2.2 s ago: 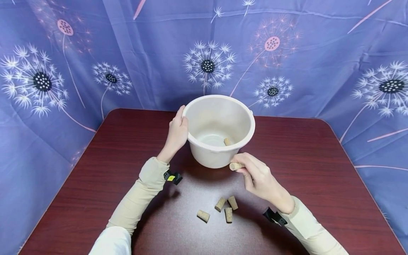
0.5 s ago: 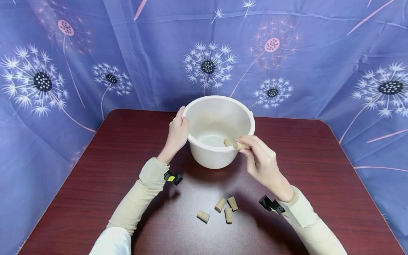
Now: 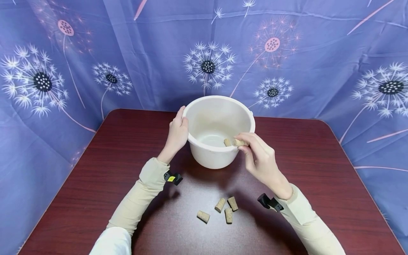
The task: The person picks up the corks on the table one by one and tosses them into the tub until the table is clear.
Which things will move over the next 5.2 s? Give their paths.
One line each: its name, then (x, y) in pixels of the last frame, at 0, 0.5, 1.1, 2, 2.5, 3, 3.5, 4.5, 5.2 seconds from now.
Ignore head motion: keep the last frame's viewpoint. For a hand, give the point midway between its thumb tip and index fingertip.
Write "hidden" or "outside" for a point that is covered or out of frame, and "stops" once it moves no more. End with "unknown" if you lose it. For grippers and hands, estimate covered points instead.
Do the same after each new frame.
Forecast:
tan cork: (240, 142) (240, 139) (239, 131) (212, 143) stops
right hand: (239, 141) (239, 136) (239, 129) (245, 128) (247, 143) (237, 167) (222, 192) (219, 206) (218, 205)

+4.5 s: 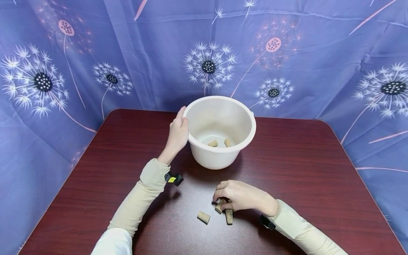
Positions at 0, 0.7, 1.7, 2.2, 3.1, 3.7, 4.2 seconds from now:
tan cork: (220, 206) (218, 204) (218, 181) (221, 174) (228, 161) (232, 153) (233, 149)
right hand: (220, 206) (219, 205) (219, 184) (221, 176) (228, 161) (233, 154) (234, 149)

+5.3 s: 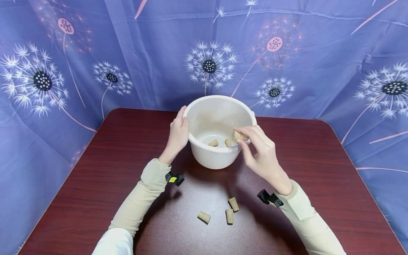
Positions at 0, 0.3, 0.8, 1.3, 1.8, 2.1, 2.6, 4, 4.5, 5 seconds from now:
tan cork: (234, 204) (234, 204) (234, 204) (234, 204) (234, 204) (234, 204) (234, 204) (234, 205) (233, 201) (229, 193)
right hand: (238, 133) (238, 131) (242, 126) (247, 141) (233, 169) (229, 179) (234, 188) (236, 209) (234, 204) (232, 198)

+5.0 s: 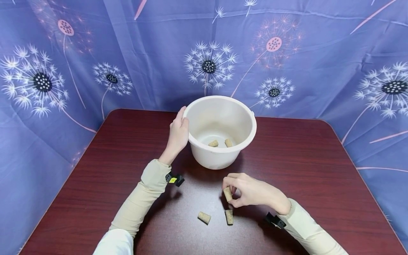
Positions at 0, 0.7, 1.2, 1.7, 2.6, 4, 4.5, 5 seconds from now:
tan cork: (228, 193) (230, 190) (230, 187) (231, 182) (236, 173) (238, 159) (240, 152) (241, 144)
right hand: (231, 198) (235, 194) (236, 191) (235, 187) (238, 173) (241, 159) (243, 150) (242, 143)

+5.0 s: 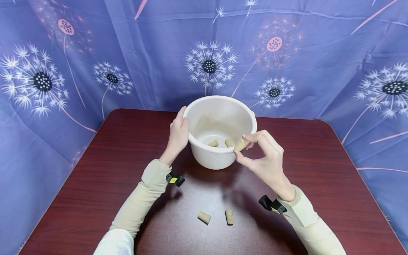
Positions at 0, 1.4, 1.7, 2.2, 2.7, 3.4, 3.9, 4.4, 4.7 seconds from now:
tan cork: (242, 145) (234, 132) (228, 135) (218, 141) stops
right hand: (243, 143) (241, 129) (241, 131) (244, 148) (233, 175) (226, 202) (227, 211) (228, 216) (231, 217)

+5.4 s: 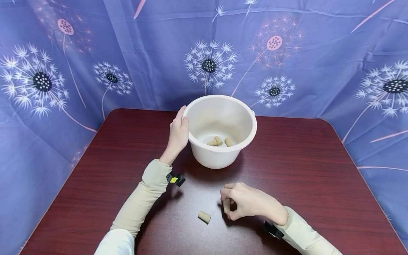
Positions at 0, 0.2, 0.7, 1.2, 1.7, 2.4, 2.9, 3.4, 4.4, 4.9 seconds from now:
tan cork: (227, 205) (228, 204) (228, 199) (228, 195) (228, 192) (228, 188) (228, 182) (227, 178) (230, 170) (231, 164)
right hand: (230, 209) (230, 207) (233, 203) (233, 200) (233, 197) (233, 192) (232, 187) (233, 180) (235, 172) (235, 166)

